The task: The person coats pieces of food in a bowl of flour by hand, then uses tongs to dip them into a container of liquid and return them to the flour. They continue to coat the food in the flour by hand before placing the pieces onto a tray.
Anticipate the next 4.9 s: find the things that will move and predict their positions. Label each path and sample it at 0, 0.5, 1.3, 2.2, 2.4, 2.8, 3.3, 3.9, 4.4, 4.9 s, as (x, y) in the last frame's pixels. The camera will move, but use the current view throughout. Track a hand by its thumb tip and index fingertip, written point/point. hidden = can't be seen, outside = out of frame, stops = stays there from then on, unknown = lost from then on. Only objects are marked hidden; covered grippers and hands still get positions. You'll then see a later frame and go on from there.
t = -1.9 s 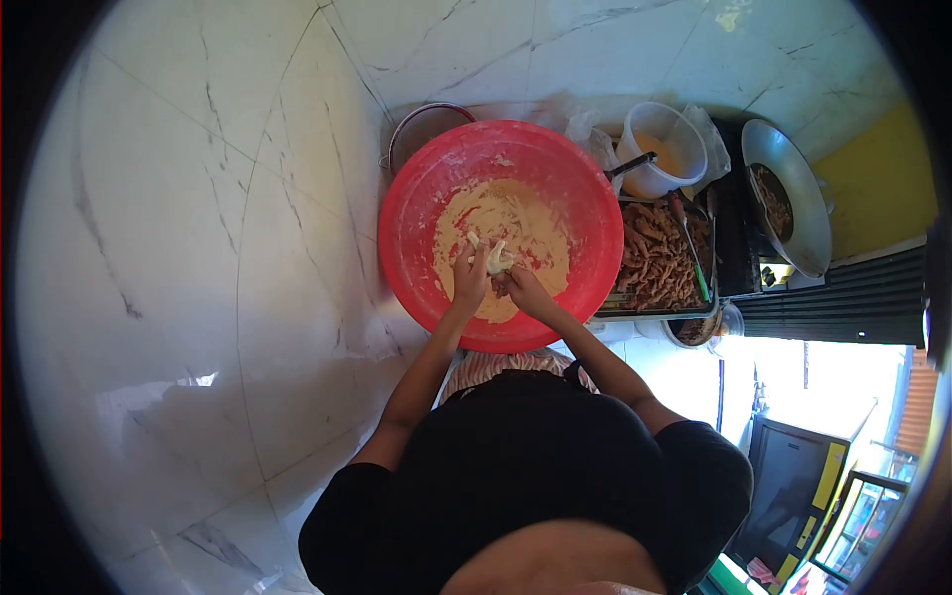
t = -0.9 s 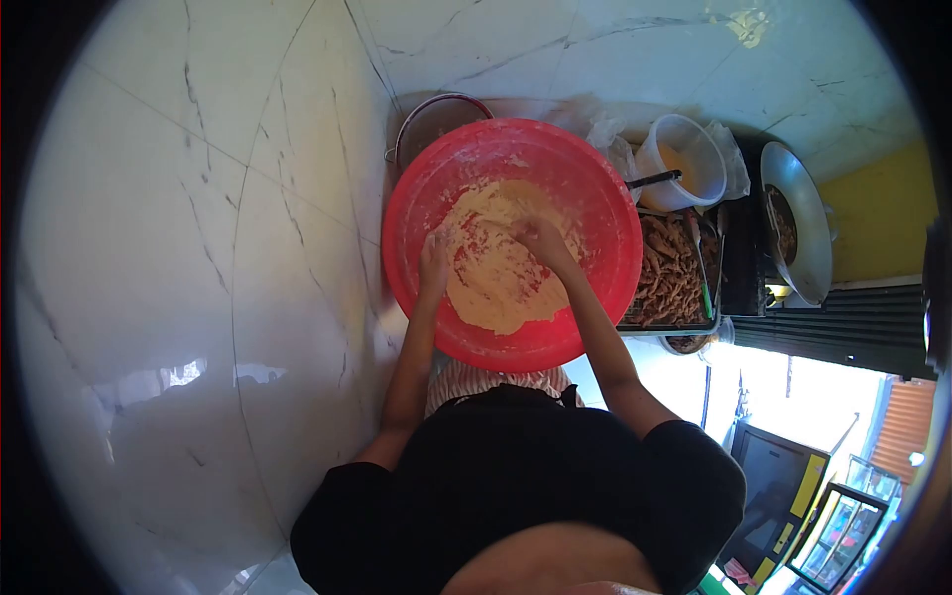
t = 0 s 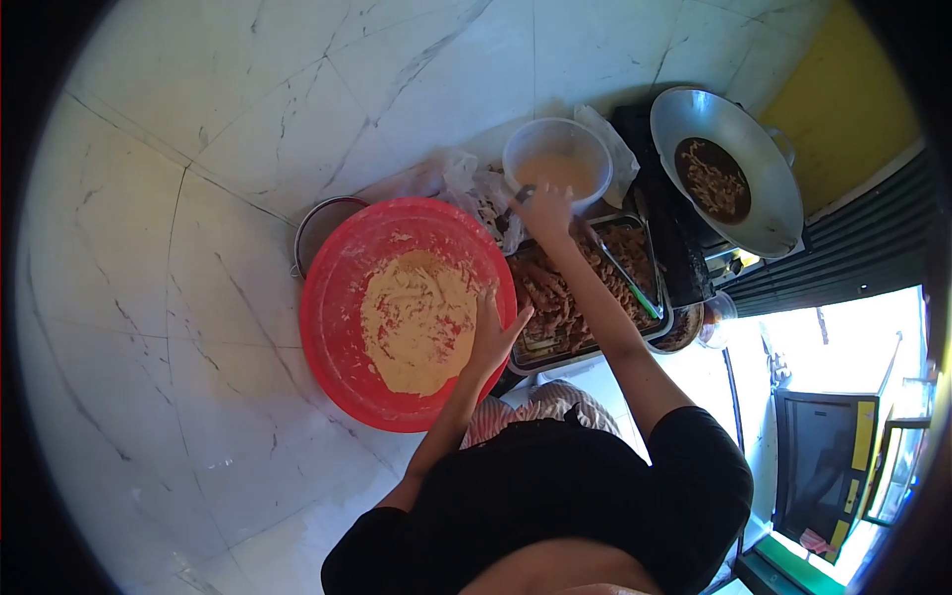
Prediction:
black-handled metal tongs: (522, 196) (528, 177) (397, 318) (399, 328) (417, 307) (418, 299) (404, 285) (438, 293) (564, 168) (553, 180)
bunch of pale floured food strips: hidden hidden hidden hidden hidden (391, 306) (365, 268) (390, 284) (526, 146) (535, 134)
left hand: (531, 311)/(494, 283) (486, 311)/(475, 297) (388, 314)/(412, 311) (397, 359)/(391, 343) (361, 377)/(355, 366) (354, 378)/(348, 371) (355, 373)/(351, 369) (372, 353)/(372, 346) (480, 321)/(476, 306) (527, 299)/(482, 266)
right hand: (507, 202)/(544, 175) (521, 179)/(547, 161) (440, 395)/(410, 366) (408, 348)/(413, 316) (425, 324)/(440, 296) (429, 315)/(438, 292) (416, 306)/(422, 282) (455, 317)/(458, 286) (574, 195)/(592, 179) (558, 194)/(569, 181)

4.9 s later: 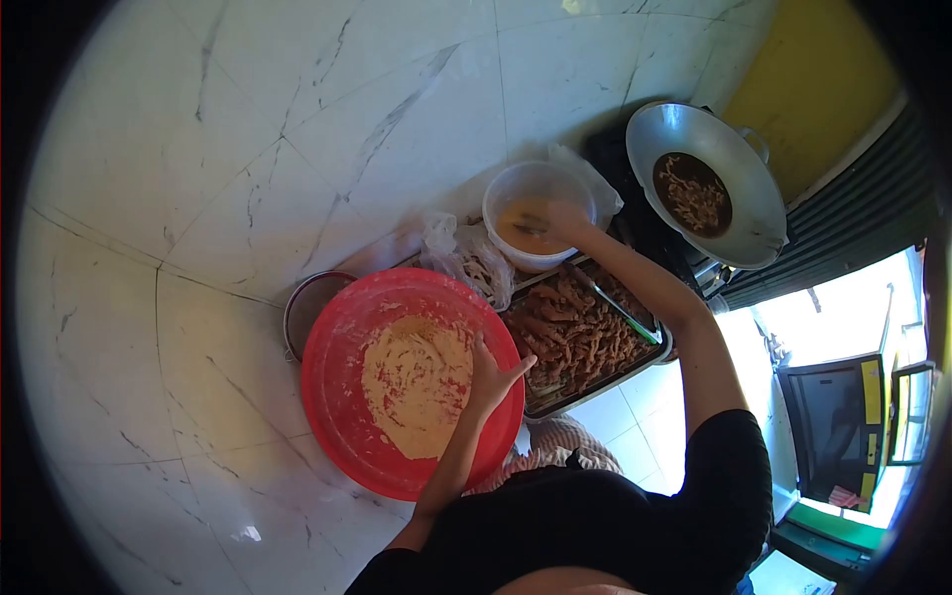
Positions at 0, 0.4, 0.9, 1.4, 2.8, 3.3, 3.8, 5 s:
black-handled metal tongs: (535, 226) (562, 198) (538, 224) (547, 216) (552, 244) (548, 248) (431, 384) (425, 378)
bunch of pale floured food strips: (517, 190) (522, 181) (519, 221) (515, 200) (512, 224) (507, 225) hidden (429, 420)
left hand: (531, 358)/(480, 329) (527, 360)/(493, 336) (527, 359)/(491, 335) (527, 359)/(487, 335) (524, 357)/(485, 336) (509, 361)/(478, 341) (352, 451)/(347, 440) (376, 449)/(372, 445)
right hand: (543, 240)/(552, 224) (581, 224)/(592, 210) (546, 240)/(554, 223) (560, 238)/(573, 221) (569, 270)/(579, 253) (564, 271)/(573, 254) (455, 400)/(451, 378) (443, 393)/(449, 376)

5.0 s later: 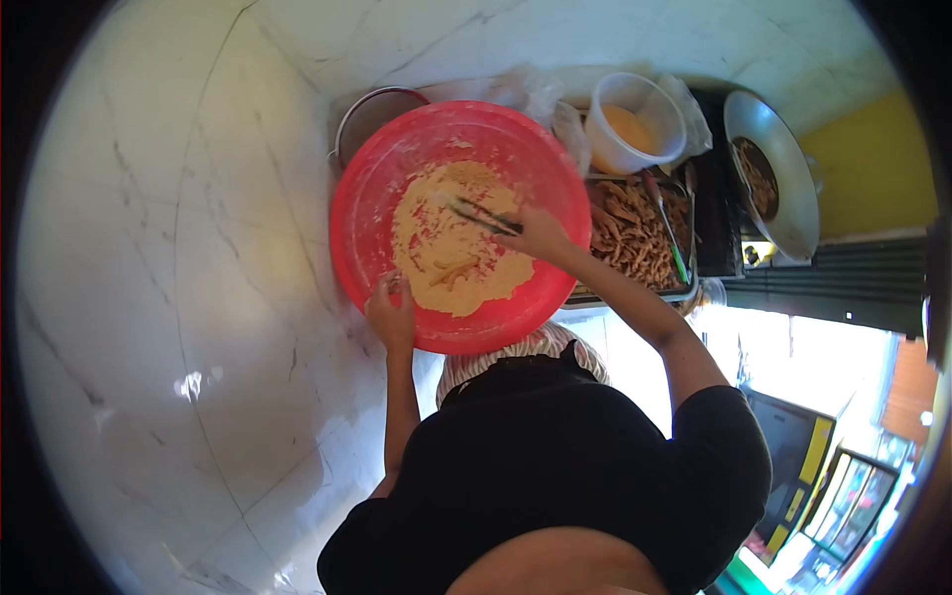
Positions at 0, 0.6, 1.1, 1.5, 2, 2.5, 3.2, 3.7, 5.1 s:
black-handled metal tongs: (486, 217) (574, 197) (659, 119) (619, 139) (666, 116) (623, 133) (672, 114) (655, 128) (484, 271)
bunch of pale floured food strips: (445, 199) (529, 153) (636, 97) (636, 94) (637, 90) (640, 85) (644, 78) (629, 96) (443, 283)
left hand: (405, 278)/(399, 274) (478, 233)/(474, 224) (590, 222)/(549, 187) (588, 225)/(553, 197) (587, 226)/(557, 194) (588, 225)/(556, 200) (591, 224)/(556, 198) (583, 224)/(555, 199) (354, 290)/(348, 282)
right hand: (502, 237)/(509, 224) (601, 229)/(598, 218) (670, 137)/(680, 138) (625, 143)/(630, 134) (681, 136)/(689, 140) (623, 141)/(634, 134) (685, 138)/(692, 136) (666, 149)/(671, 148) (509, 281)/(504, 265)

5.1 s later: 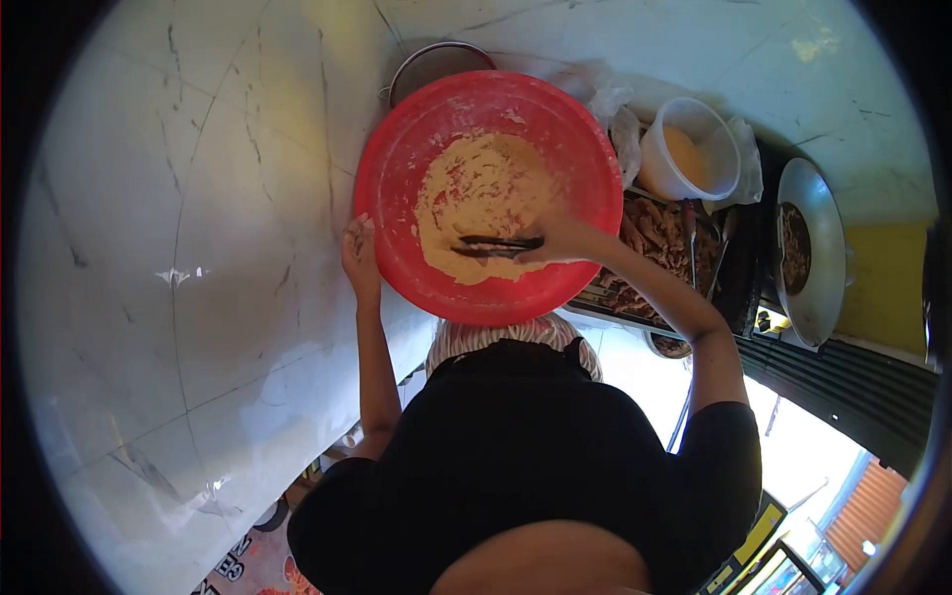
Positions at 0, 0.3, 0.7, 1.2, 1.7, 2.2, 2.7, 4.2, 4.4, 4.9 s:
black-handled metal tongs: (500, 245) (572, 159) (689, 182) (672, 175) stops
bunch of pale floured food strips: (457, 245) (475, 239) stops
left hand: (367, 225)/(364, 216) (404, 224)/(400, 220) (559, 252)/(551, 226) (609, 266)/(584, 228) (451, 211)/(447, 195) (411, 212)/(407, 208) stops
right hand: (521, 262)/(521, 246) (590, 203)/(594, 162) (706, 199)/(731, 164) (673, 184)/(699, 153) (528, 206)/(518, 188) (488, 237)/(485, 226) (499, 156)/(501, 141) (497, 223)/(503, 212) (502, 232)/(498, 222) (485, 226)/(481, 216)

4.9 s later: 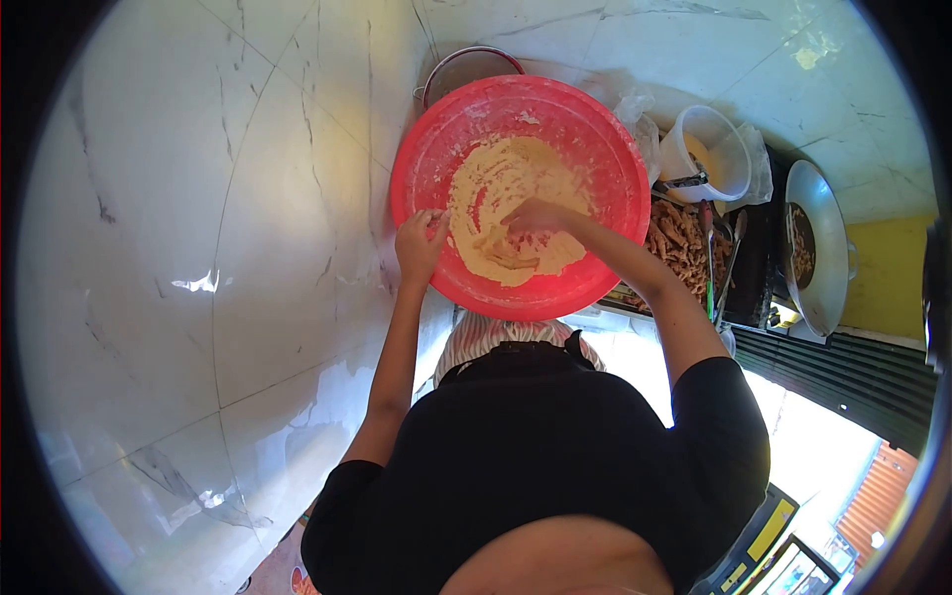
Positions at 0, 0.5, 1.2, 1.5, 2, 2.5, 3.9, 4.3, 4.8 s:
bunch of pale floured food strips: (512, 260) (504, 258) (464, 237) (467, 229) hidden hidden (502, 212) hidden hidden
bunch of pale floured food strips: (497, 245) (502, 249) (465, 230) (468, 223) hidden hidden (498, 208) hidden hidden
right hand: (512, 230)/(506, 221) (514, 265)/(506, 253) (472, 245)/(464, 241) (475, 241)/(467, 230) (490, 285)/(491, 268) (504, 200)/(502, 203) (507, 226)/(503, 223) (520, 149)/(525, 124) (469, 209)/(459, 194)

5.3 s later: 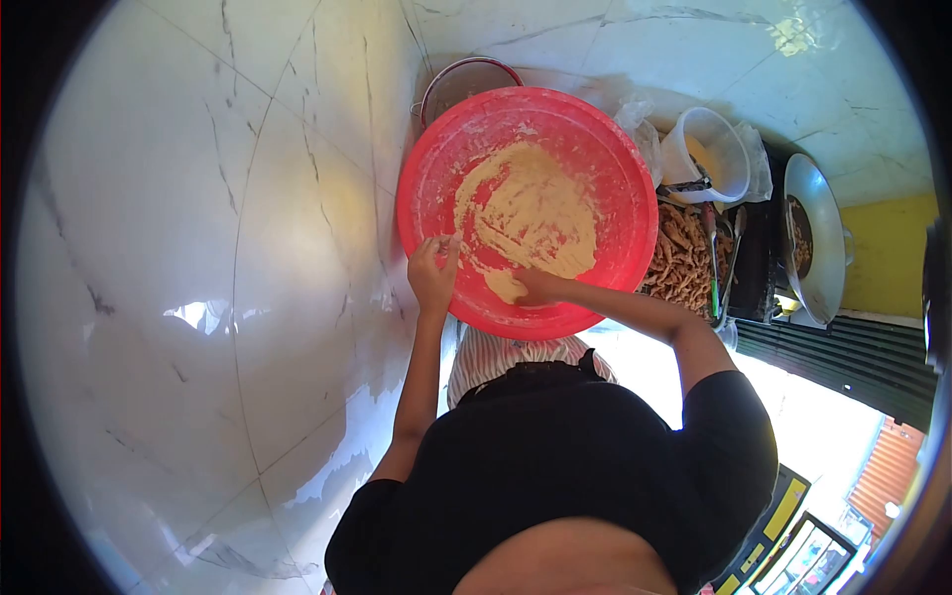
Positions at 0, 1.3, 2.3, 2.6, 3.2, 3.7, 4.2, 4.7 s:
left hand: (457, 238)/(450, 241) (522, 252)/(516, 235) (492, 229)/(486, 213) (504, 269)/(497, 249) (570, 236)/(562, 231) (576, 273)/(573, 244) (552, 242)/(544, 230) (565, 294)/(553, 286)
right hand: (513, 300)/(510, 274) (573, 241)/(570, 222) (610, 231)/(610, 216) (610, 231)/(611, 217) (608, 229)/(608, 219) (607, 230)/(607, 221) (604, 231)/(605, 219) (605, 232)/(609, 227)

